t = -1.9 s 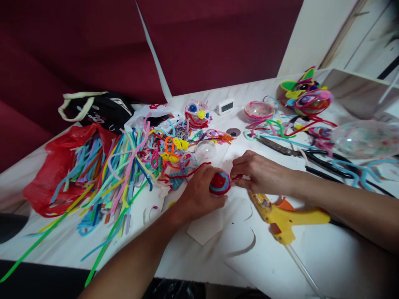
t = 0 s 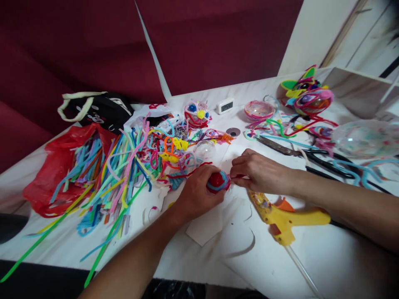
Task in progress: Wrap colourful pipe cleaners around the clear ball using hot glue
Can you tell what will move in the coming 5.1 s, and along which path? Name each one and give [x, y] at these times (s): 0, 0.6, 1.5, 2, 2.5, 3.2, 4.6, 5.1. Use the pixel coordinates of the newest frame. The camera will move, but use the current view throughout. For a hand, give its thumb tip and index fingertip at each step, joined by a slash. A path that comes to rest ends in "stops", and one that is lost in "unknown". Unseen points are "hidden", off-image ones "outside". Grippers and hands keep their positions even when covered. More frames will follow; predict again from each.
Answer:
left hand: [226, 188]/[223, 175] [223, 191]/[223, 170] [221, 188]/[220, 172] [221, 191]/[222, 173] [222, 191]/[223, 172] [221, 189]/[222, 168] stops

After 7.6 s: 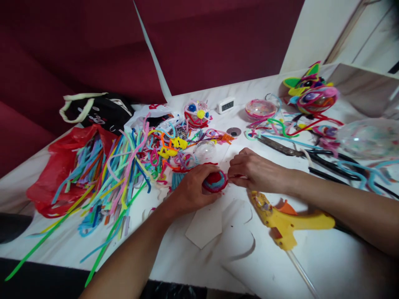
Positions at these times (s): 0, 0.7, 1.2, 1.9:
left hand: [220, 195]/[222, 172] [222, 196]/[225, 174] [224, 191]/[217, 170] [219, 184]/[214, 167]
right hand: [230, 181]/[235, 185] [228, 181]/[233, 185] [228, 181]/[233, 185] [232, 176]/[235, 174]

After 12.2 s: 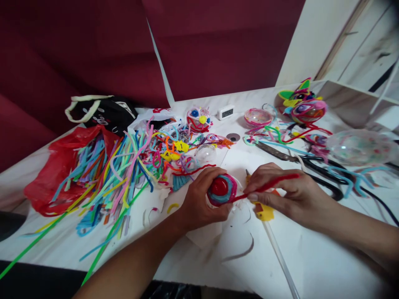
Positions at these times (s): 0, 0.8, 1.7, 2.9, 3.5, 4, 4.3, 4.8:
clear ball wrapped in red, blue and pink pipe cleaners: [221, 189] [226, 195] [230, 207] [235, 182] [232, 189] [232, 189] [232, 188] [234, 182]
red pipe cleaner: [267, 185] [255, 174] [247, 181] [255, 169] [250, 176] [250, 177] [250, 178] [255, 174]
left hand: [229, 204]/[228, 174] [232, 211]/[236, 179] [237, 233]/[237, 194] [233, 210]/[223, 166] [233, 194]/[223, 173] [232, 194]/[224, 173] [233, 194]/[225, 173] [227, 184]/[221, 170]
right hand: [249, 197]/[249, 202] [242, 194]/[247, 193] [248, 211]/[251, 189] [250, 192]/[249, 175] [245, 205]/[247, 182] [245, 210]/[252, 189] [245, 208]/[254, 192] [246, 203]/[258, 188]

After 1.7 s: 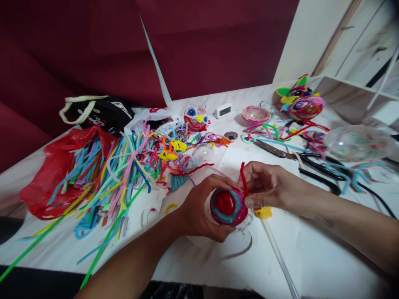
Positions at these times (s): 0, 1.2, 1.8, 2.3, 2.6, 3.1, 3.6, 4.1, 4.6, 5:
clear ball wrapped in red, blue and pink pipe cleaners: [228, 207] [232, 182] [229, 188] [229, 188] [229, 188] [231, 182] [230, 182] [229, 184] [232, 184] [237, 181]
red pipe cleaner: [244, 180] [252, 167] [247, 174] [247, 176] [247, 177] [252, 173] [250, 175] [249, 174] [253, 175] [260, 172]
left hand: [234, 232]/[234, 193] [230, 209]/[220, 165] [230, 193]/[220, 172] [229, 193]/[221, 172] [230, 193]/[222, 172] [223, 183]/[219, 170] [241, 205]/[217, 169] [243, 206]/[224, 172] [241, 208]/[223, 168] [248, 199]/[236, 162]
right hand: [245, 210]/[248, 188] [246, 191]/[246, 174] [242, 205]/[244, 181] [242, 209]/[249, 188] [242, 207]/[251, 191] [243, 203]/[255, 186] [240, 201]/[255, 188] [239, 202]/[253, 187] [245, 211]/[259, 189] [253, 205]/[266, 186]

